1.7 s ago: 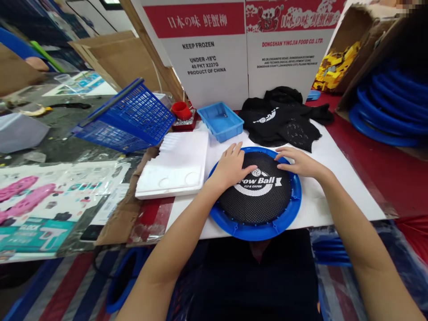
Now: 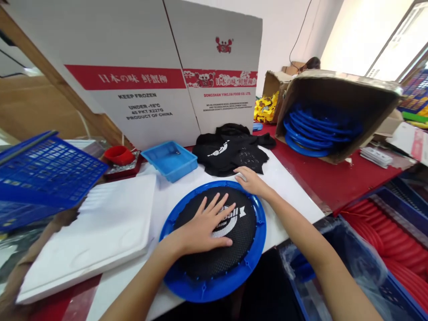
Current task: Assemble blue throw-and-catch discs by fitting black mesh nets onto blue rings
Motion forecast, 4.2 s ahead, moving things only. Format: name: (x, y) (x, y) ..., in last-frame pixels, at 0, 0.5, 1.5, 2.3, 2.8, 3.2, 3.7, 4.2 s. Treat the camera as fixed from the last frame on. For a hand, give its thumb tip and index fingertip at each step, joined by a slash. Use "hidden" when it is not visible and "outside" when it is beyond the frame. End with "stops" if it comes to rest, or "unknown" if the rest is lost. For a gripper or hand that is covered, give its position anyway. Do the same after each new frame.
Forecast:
blue ring with black Throw Ball mesh net: (213, 236) (210, 236) (210, 236) (210, 236) (210, 236) (210, 236) (224, 239) (214, 247)
smooth blue cover ring: hidden hidden (316, 125) (309, 136) (296, 159) (214, 229) (223, 242) (208, 251)
left hand: (231, 243)/(237, 206) (233, 245)/(237, 208) (235, 245)/(238, 208) (235, 248)/(238, 209) (230, 264)/(232, 222) (222, 320)/(230, 293) (207, 302)/(205, 266) (207, 293)/(207, 250)
right hand: (237, 176)/(232, 172) (316, 129)/(321, 117) (321, 124)/(320, 119) unknown

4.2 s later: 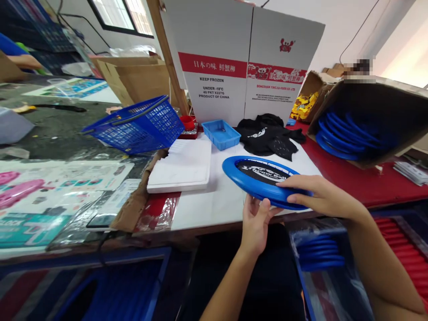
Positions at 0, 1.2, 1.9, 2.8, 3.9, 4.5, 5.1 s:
blue ring with black Throw Ball mesh net: (266, 182) (263, 194) (264, 190) (256, 221) (251, 216) (249, 208) (254, 206)
smooth blue cover ring: (266, 179) (263, 192) (264, 190) (256, 222) (251, 217) (249, 208) (255, 206)
left hand: (267, 197)/(261, 182) (273, 219)/(264, 198) (266, 214)/(262, 203) (245, 251)/(235, 239) (242, 243)/(232, 235) (244, 232)/(237, 226) (252, 230)/(244, 225)
right hand: (286, 201)/(275, 187) (298, 223)/(285, 205) (288, 224)/(275, 208) (302, 231)/(296, 227) (305, 232)/(302, 227) (296, 233)/(291, 226) (292, 228)/(286, 224)

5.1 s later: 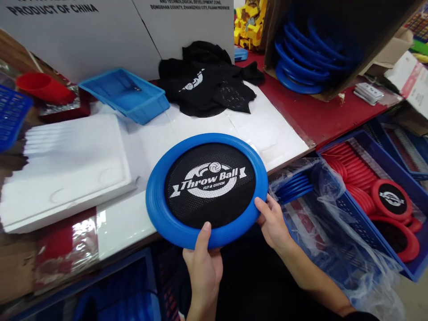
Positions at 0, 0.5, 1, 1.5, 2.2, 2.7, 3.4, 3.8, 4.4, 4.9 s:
blue ring with black Throw Ball mesh net: (208, 189) (207, 187) (247, 219) (229, 240) (214, 249) (224, 237) (230, 231) (219, 233) (230, 232) (228, 229)
smooth blue cover ring: (208, 189) (207, 187) (245, 214) (229, 237) (215, 254) (224, 235) (230, 230) (219, 233) (229, 231) (228, 228)
left hand: (211, 220)/(204, 213) (209, 224)/(199, 219) (207, 251)/(205, 254) (191, 260)/(194, 258) (171, 314)/(175, 266) (224, 251)/(224, 220) (228, 248)/(226, 222) (194, 258)/(194, 230) (228, 244)/(227, 219) (223, 242)/(225, 219)
right hand: (256, 198)/(252, 193) (257, 202)/(253, 192) (271, 212)/(259, 179) (256, 236)/(237, 224) (266, 231)/(238, 216) (240, 240)/(228, 222) (244, 230)/(239, 221) (248, 227)/(230, 210) (242, 230)/(237, 221) (241, 235)/(234, 221)

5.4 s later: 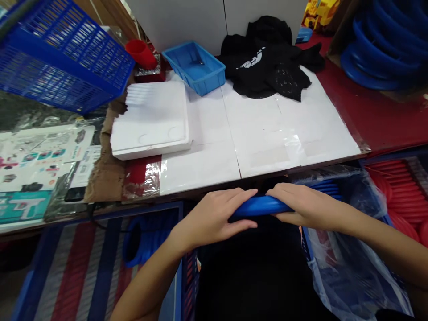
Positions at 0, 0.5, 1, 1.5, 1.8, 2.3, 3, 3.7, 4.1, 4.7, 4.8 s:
blue ring with black Throw Ball mesh net: (259, 207) (262, 210) (257, 212) (260, 209) (259, 210) (256, 207) (257, 204) (263, 223) (260, 201) (266, 205) (268, 204)
smooth blue cover ring: (259, 206) (262, 209) (257, 212) (260, 211) (259, 210) (256, 206) (257, 202) (263, 223) (260, 197) (266, 205) (268, 204)
left hand: (254, 226)/(258, 192) (258, 221)/(261, 199) (242, 232)/(249, 197) (250, 225)/(260, 203) (252, 227)/(260, 199) (233, 224)/(241, 196) (225, 182)/(231, 172) (219, 191)/(224, 176) (210, 215)/(213, 184) (272, 227)/(277, 192) (278, 220)/(283, 192)
right hand: (277, 214)/(265, 200) (271, 218)/(261, 200) (281, 219)/(268, 201) (278, 220)/(269, 202) (276, 221)/(268, 202) (286, 213)/(275, 188) (274, 175)/(264, 155) (300, 184)/(289, 166) (302, 197)/(293, 172) (288, 208)/(269, 189) (285, 211)/(267, 190)

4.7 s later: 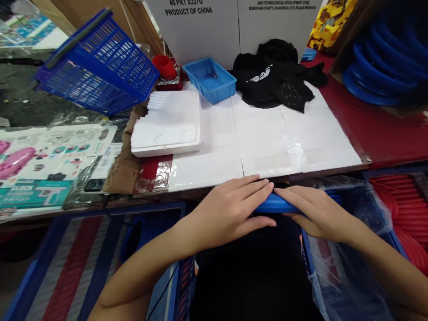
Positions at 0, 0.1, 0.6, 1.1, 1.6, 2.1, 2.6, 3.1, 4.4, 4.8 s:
blue ring with black Throw Ball mesh net: (267, 204) (269, 204) (262, 203) (260, 206) (260, 207) (252, 205) (237, 203) (233, 213) (231, 230) (197, 239)
smooth blue cover ring: (267, 204) (269, 204) (262, 203) (260, 206) (260, 207) (252, 203) (237, 203) (233, 213) (231, 236) (197, 243)
left hand: (272, 225)/(278, 192) (278, 219)/(284, 193) (232, 216)/(241, 189) (225, 233)/(235, 194) (243, 220)/(254, 197) (219, 200)/(219, 183) (188, 216)/(189, 193) (182, 225)/(182, 201) (182, 228)/(187, 222) (155, 247)/(152, 243)
right hand: (288, 210)/(271, 189) (285, 212)/(269, 190) (297, 209)/(287, 188) (294, 214)/(285, 196) (281, 215)/(269, 199) (279, 208)/(276, 165) (278, 207)/(265, 189) (279, 216)/(266, 194) (282, 229)/(268, 219) (250, 227)/(230, 210)

